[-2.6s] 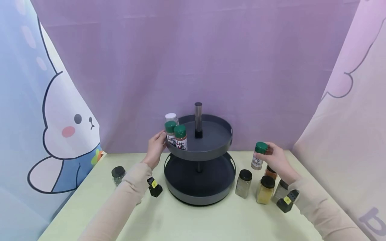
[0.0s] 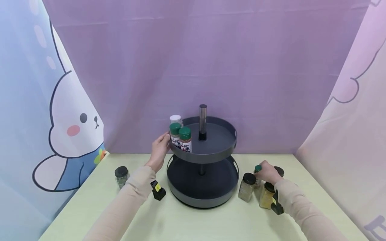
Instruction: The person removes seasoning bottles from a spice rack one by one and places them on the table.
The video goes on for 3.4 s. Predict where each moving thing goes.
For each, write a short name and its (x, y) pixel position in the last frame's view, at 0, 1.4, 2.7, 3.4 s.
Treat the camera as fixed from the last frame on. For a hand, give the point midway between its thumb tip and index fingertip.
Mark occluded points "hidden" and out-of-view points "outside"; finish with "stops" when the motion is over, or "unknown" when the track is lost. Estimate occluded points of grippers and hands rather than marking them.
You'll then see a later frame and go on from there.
left hand: (168, 133) (165, 143) (165, 127) (179, 116)
right hand: (257, 172) (238, 132) (233, 135) (233, 136)

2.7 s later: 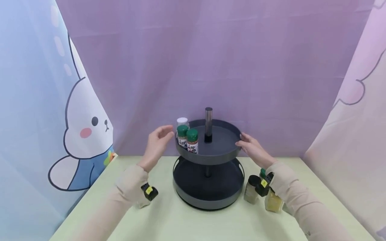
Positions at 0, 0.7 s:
left hand: (172, 129) (185, 118)

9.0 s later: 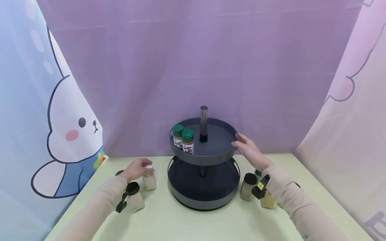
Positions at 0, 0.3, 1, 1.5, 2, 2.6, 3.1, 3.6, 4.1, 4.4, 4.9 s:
green-capped seasoning bottle: (178, 136) (178, 136) (178, 136) (178, 137) (178, 137) (178, 136) (176, 131) (166, 123) (151, 130) (145, 137) (130, 154)
left hand: (151, 167) (149, 157) (168, 134) (179, 136) (181, 137) (181, 136) (179, 129) (167, 119) (152, 126) (145, 133) (130, 149)

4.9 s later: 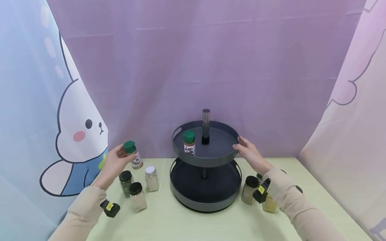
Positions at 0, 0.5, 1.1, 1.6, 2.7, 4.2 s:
green-capped seasoning bottle: (133, 155) (123, 164) (116, 179) (115, 194) (119, 199) (119, 199)
left hand: (134, 149) (124, 158) (117, 173) (116, 188) (118, 194) (119, 188)

